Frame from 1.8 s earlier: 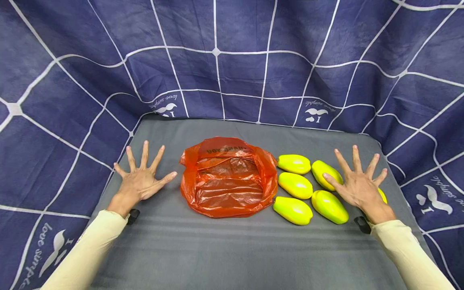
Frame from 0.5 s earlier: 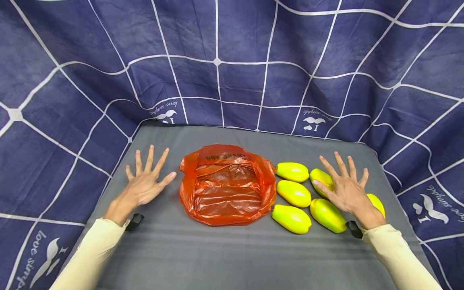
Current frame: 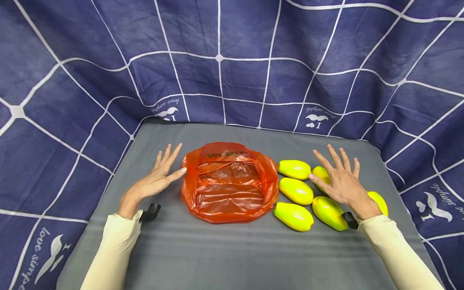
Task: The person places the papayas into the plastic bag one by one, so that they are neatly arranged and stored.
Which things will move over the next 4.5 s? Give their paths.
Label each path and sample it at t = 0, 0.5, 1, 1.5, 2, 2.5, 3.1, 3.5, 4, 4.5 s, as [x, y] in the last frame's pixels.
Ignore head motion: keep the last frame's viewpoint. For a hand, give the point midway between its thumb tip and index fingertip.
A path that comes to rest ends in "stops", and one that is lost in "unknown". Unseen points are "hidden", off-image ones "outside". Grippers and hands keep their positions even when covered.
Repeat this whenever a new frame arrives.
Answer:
yellow-green papaya: [295, 169] [295, 169] [295, 169] [295, 169] [295, 169] [294, 169] [294, 170] [295, 165] [294, 157] [287, 153]
left hand: [178, 157] [182, 168] [183, 170] [184, 168] [187, 169] [187, 170] stops
right hand: [313, 163] [307, 163] [300, 163] [295, 163] [292, 168] [290, 170] [290, 169] [292, 165] [291, 156] [284, 152]

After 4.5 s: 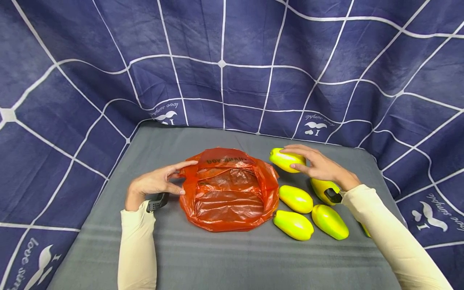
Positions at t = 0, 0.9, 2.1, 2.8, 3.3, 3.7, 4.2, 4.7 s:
yellow-green papaya: [288, 160] [260, 152] [216, 167] [212, 170] stops
right hand: [286, 160] [257, 154] [211, 167] [205, 170] [204, 169] [204, 168] [206, 167] [215, 177]

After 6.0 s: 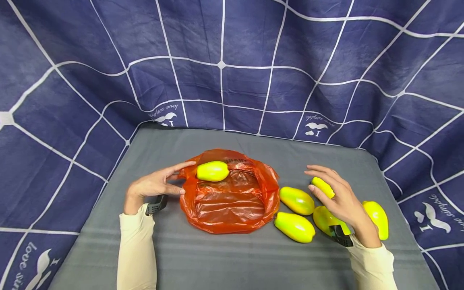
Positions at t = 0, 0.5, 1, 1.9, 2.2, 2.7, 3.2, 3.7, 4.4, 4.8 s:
yellow-green papaya: [376, 219] [376, 219] [376, 219] [376, 219] [376, 219] [373, 220] [373, 221] [372, 221] [365, 211] [360, 206]
right hand: [308, 183] [335, 184] [360, 191] [365, 204] [364, 205] [363, 209] [364, 210] [363, 209] [358, 200] [353, 193]

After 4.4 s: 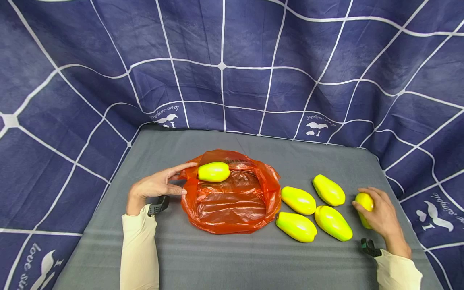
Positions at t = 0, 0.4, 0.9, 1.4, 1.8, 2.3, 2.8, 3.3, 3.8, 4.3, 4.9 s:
yellow-green papaya: [365, 209] [360, 203] [349, 196] [332, 190] [317, 183] [299, 176] [277, 178] [255, 187] [234, 195] [223, 201] [218, 211]
right hand: [359, 199] [354, 192] [343, 186] [323, 182] [308, 178] [289, 174] [267, 177] [243, 188] [223, 196] [211, 203] [205, 211]

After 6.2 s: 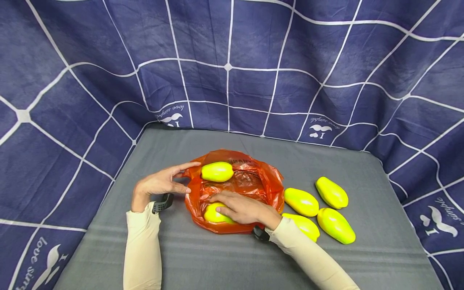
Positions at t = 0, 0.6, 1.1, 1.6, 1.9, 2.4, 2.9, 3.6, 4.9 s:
right hand: [209, 208] [215, 203] [229, 191] [241, 185] [252, 179] [273, 174] [295, 173] [320, 183] [328, 195]

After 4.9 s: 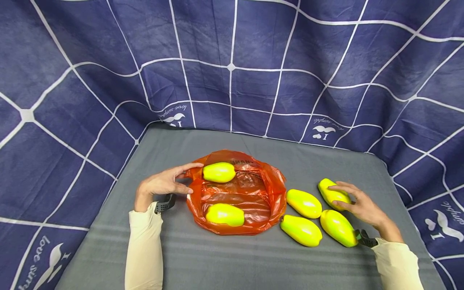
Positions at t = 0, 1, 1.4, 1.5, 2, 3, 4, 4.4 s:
yellow-green papaya: [334, 194] [335, 195] [334, 192] [333, 191] [330, 188] [306, 175] [279, 168] [263, 169]
right hand: [331, 197] [331, 197] [330, 195] [330, 194] [327, 191] [315, 187] [294, 184] [277, 182]

